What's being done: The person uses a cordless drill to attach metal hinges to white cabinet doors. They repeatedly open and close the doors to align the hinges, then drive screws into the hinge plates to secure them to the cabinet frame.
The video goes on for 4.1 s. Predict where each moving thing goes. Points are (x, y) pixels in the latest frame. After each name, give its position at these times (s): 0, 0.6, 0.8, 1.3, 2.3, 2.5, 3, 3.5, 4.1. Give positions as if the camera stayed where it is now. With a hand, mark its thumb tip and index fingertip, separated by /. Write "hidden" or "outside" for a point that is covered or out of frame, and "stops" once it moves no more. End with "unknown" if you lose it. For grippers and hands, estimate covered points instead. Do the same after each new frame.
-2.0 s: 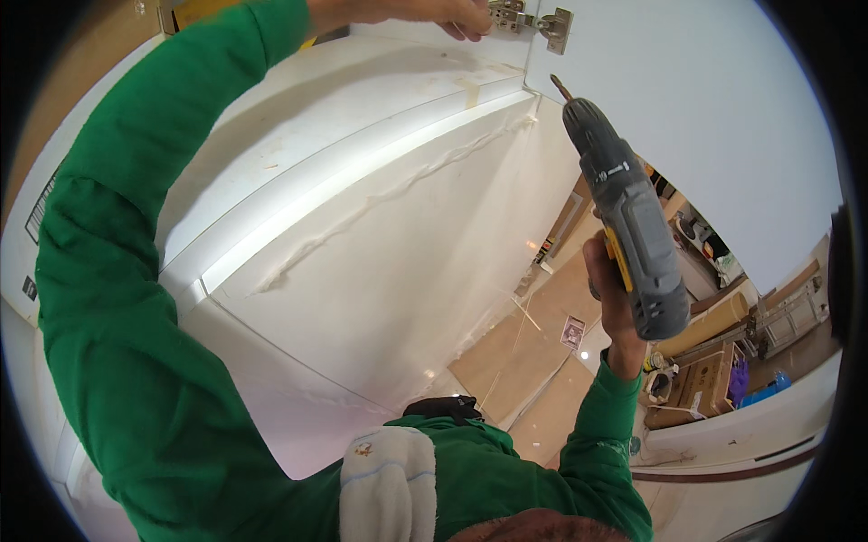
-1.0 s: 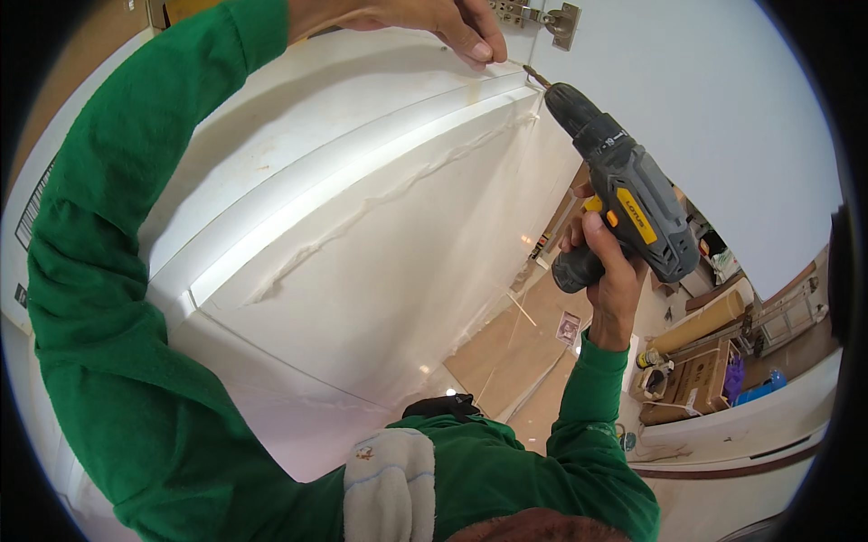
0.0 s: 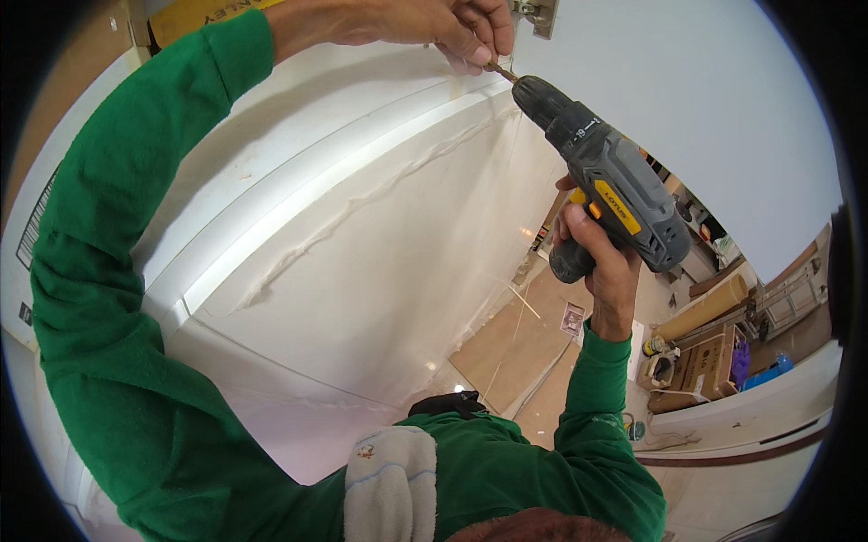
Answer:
grey and yellow cordless drill: (613, 190) (481, 87) (432, 20) outside (283, 61) (258, 64) (254, 73) (258, 71) (289, 52)
left hand: (485, 61)/(500, 53) outside (352, 47)/outside outside (269, 2)/(361, 5) outside (259, 6)/(338, 10) (274, 1)/(345, 14) outside/(381, 22)
right hand: (571, 211)/(575, 172) (468, 118)/(501, 75) (437, 78)/(474, 29) (361, 33)/outside (532, 26)/(496, 7) (528, 25)/(497, 11) (518, 28)/(497, 16) stops

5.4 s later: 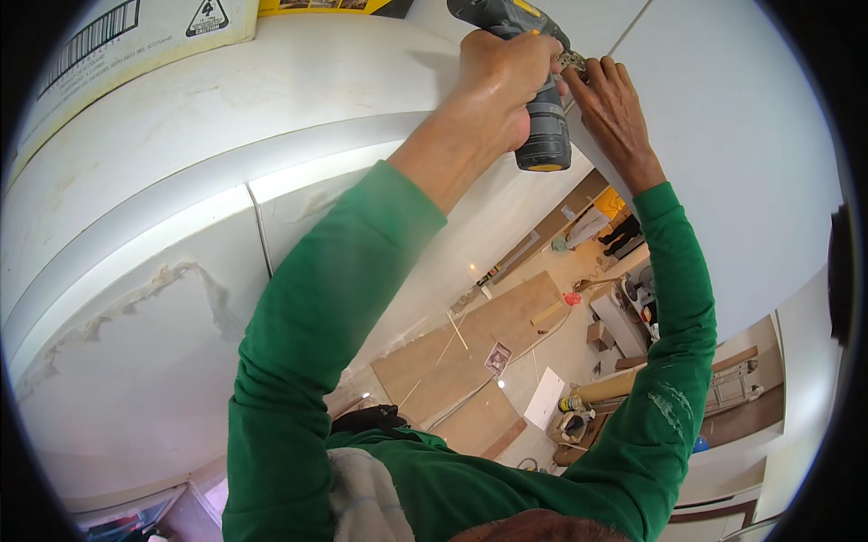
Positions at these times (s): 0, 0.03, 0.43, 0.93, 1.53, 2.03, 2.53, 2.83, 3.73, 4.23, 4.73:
grey and yellow cordless drill: (522, 27) (522, 27) (522, 21) (523, 19) (522, 18) (494, 6) (481, 9) stops
left hand: (562, 52)/(548, 57) (561, 51)/(548, 56) (560, 45)/(549, 51) (560, 45)/(549, 50) (557, 51)/(547, 50) (540, 29)/(528, 30) (538, 22)/(531, 27) stops
right hand: (587, 90)/(578, 74) (587, 90)/(578, 74) (586, 84)/(576, 68) (587, 83)/(575, 66) (588, 83)/(575, 65) (590, 68)/(574, 49) (577, 45)/(576, 43) (585, 23)/(587, 27) (587, 22)/(578, 18) (586, 17)/(576, 15) (580, 16)/(568, 11)

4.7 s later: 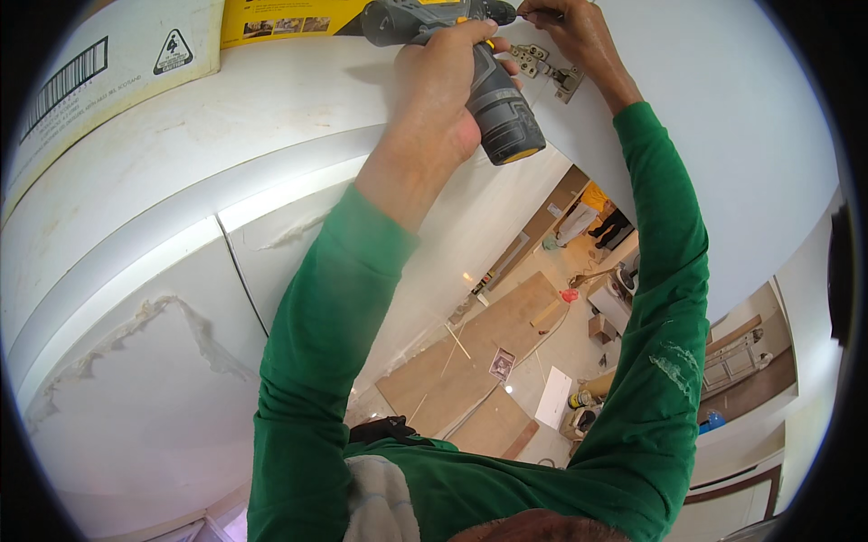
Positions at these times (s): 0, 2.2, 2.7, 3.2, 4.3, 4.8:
grey and yellow cordless drill: (437, 20) hidden hidden (405, 55) hidden hidden

